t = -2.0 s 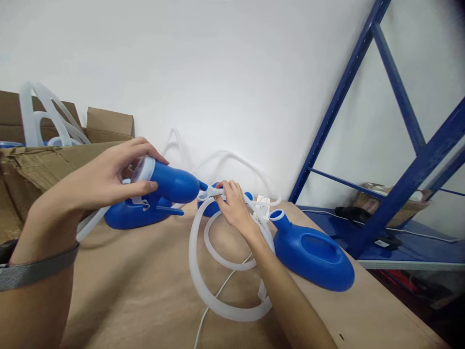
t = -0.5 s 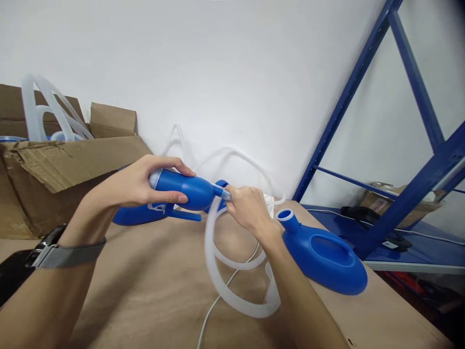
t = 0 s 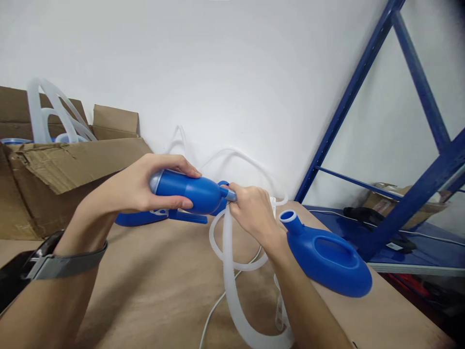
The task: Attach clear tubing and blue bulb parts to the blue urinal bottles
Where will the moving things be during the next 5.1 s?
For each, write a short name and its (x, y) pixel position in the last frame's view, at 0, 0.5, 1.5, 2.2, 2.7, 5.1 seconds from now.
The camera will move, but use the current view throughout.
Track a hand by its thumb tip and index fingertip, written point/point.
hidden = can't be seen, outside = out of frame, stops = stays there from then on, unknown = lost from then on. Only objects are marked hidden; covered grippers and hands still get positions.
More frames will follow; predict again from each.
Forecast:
blue bulb funnel with hook handle: (190, 193) (188, 187) (187, 170) (177, 167) (174, 168) (160, 228)
clear tubing with bottle cap: (233, 302) (212, 298) (243, 305) (220, 295) (213, 295) (207, 321)
left hand: (196, 202)/(199, 181) (189, 161)/(187, 171) (184, 155)/(177, 152) (172, 145)/(163, 147) (170, 143)/(162, 144) (170, 221)/(181, 209)
right hand: (234, 196)/(226, 194) (215, 192)/(221, 188) (235, 183)/(238, 162) (229, 176)/(213, 176) (236, 179)/(214, 185) (282, 302)/(264, 281)

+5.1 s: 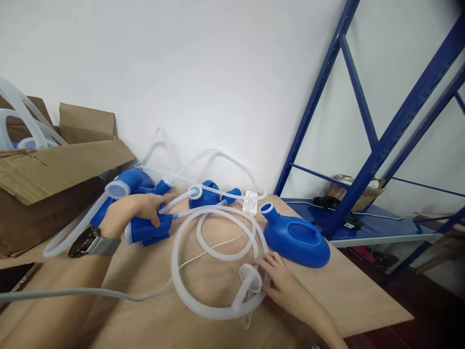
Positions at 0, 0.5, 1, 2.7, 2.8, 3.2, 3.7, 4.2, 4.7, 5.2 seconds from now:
clear tubing with bottle cap: (200, 308) (202, 334) (250, 300) (146, 309) (156, 305) (175, 305) (181, 298) (184, 293) (186, 294) (189, 293)
blue urinal bottle: (296, 240) (296, 240) (297, 238) (251, 237) (252, 238) (253, 240) (256, 240) (256, 241) (256, 243) (256, 245)
left hand: (158, 223)/(168, 210) (230, 235)/(256, 215) (221, 205)/(220, 194) (199, 200)/(194, 195) (202, 199)/(196, 191) (224, 226)/(222, 210) (223, 221)/(227, 208) (226, 224)/(233, 208) (228, 229)/(231, 211) (223, 233)/(234, 209)
right hand: (263, 280)/(248, 266) (246, 235)/(236, 217) (288, 220)/(290, 213) (246, 224)/(240, 213) (247, 225)/(240, 213) (248, 229)/(242, 216) (250, 230)/(244, 216) (249, 233)/(242, 217) (250, 235)/(243, 218) (251, 239)/(245, 222)

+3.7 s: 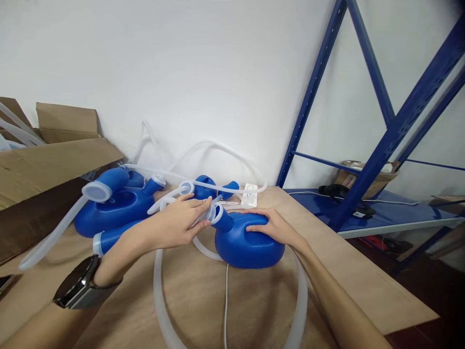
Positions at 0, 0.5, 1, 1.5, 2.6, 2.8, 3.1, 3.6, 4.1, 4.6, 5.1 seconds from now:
clear tubing with bottle cap: (161, 312) (164, 307) (165, 308) (167, 309) (156, 297) (164, 298) (175, 298) (177, 297) (177, 293) (177, 293) (172, 291)
left hand: (212, 220)/(218, 205) (215, 223)/(225, 204) (216, 229)/(222, 208) (210, 235)/(225, 205) (201, 214)/(190, 216) (215, 228)/(205, 217) (232, 222)/(220, 197) (220, 217)/(217, 198) (220, 215)/(214, 207) (221, 214)/(217, 195) (224, 219)/(220, 197)
right hand: (245, 227)/(239, 211) (244, 231)/(237, 213) (244, 233)/(238, 215) (246, 237)/(240, 218) (248, 233)/(241, 216) (248, 226)/(242, 211) (249, 220)/(245, 207) (245, 220)/(242, 207) (244, 221)/(241, 208) (242, 220)/(241, 208) (240, 227)/(238, 211)

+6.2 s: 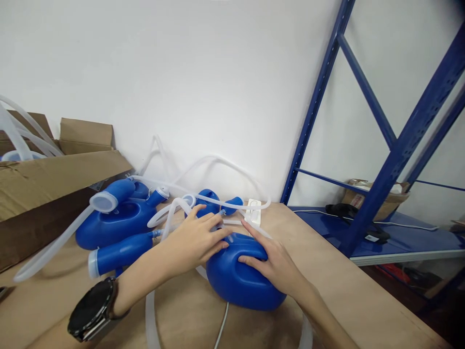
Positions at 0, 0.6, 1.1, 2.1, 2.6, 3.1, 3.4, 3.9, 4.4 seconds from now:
clear tubing with bottle cap: (150, 320) (148, 319) (142, 324) (135, 334) (133, 333) (132, 338) (131, 343) (173, 321) (301, 284)
blue urinal bottle: (246, 272) (244, 275) (245, 274) (243, 275) (243, 276) (242, 276) (243, 274) (259, 246) (333, 229)
left hand: (228, 242)/(234, 231) (219, 235)/(222, 239) (216, 235)/(224, 238) (217, 236)/(225, 243) (217, 240)/(225, 244) (217, 240)/(223, 245) (216, 238)/(220, 236) (197, 208)/(198, 207) (193, 253)/(202, 236)
right hand: (239, 256)/(238, 224) (237, 273)/(222, 247) (236, 275)/(220, 244) (237, 287)/(221, 247) (238, 294)/(220, 249) (238, 294)/(221, 248) (236, 290)/(222, 245) (260, 223)/(258, 209) (343, 218)/(353, 214)

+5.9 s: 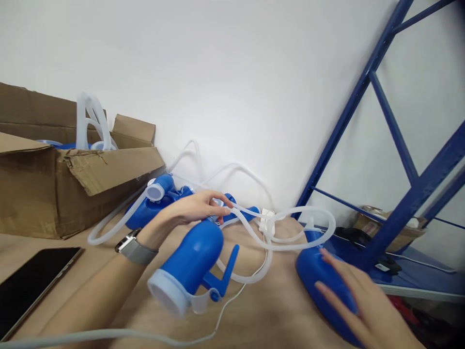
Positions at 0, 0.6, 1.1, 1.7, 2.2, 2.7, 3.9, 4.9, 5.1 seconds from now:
blue bulb funnel with hook handle: (190, 264) (268, 309) (371, 268) (318, 238) (293, 249) (304, 249) stops
clear tubing with bottle cap: (291, 246) (307, 242) (309, 241) (299, 208) (314, 207) stops
blue urinal bottle: (331, 291) (318, 235) stops
blue bulb funnel with hook handle: (251, 213) (251, 213) (251, 213) (251, 213) (251, 213) (247, 216) (246, 204) (251, 195) (250, 195)
clear tubing with bottle cap: (244, 279) (244, 279) (244, 279) (244, 279) (244, 279) (243, 280) (238, 283) (243, 262) (244, 259)
left hand: (236, 213)/(235, 211) (260, 257)/(270, 240) (198, 214)/(205, 198) (205, 225)/(218, 202) (214, 245)/(223, 226) (204, 242)/(201, 239) (220, 189)/(216, 190) (232, 195)/(222, 209) (232, 196)/(220, 209)
right hand: (320, 289)/(320, 255) (275, 332)/(275, 298) (373, 278)/(364, 282) (318, 241)/(320, 230) (308, 254)/(297, 243) (251, 228)/(243, 219) (243, 219)/(244, 190) (248, 205)/(250, 181) (249, 205)/(248, 182)

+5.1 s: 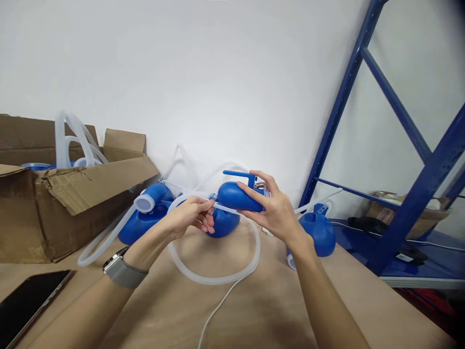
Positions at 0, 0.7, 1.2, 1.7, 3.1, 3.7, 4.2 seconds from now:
blue bulb funnel with hook handle: (240, 196) (243, 197) (238, 199) (241, 201) (226, 213) (214, 236) (197, 209)
clear tubing with bottle cap: (211, 281) (210, 277) (205, 323) (229, 327) (166, 274) (278, 260) (280, 257)
clear plastic lid with strap: (264, 192) (265, 198) (263, 194) (268, 195) (244, 202) (271, 196) (254, 231)
left hand: (221, 200)/(210, 215) (213, 196)/(208, 213) (228, 209)/(227, 198) (233, 212)/(216, 227) (229, 229)/(224, 191) (201, 245)/(225, 202) (194, 222)/(203, 181)
right hand: (240, 207)/(236, 183) (244, 207)/(242, 188) (252, 185)/(247, 184) (255, 187)/(253, 189) (246, 199)/(234, 196) (284, 181)/(268, 192) (246, 222)/(243, 225)

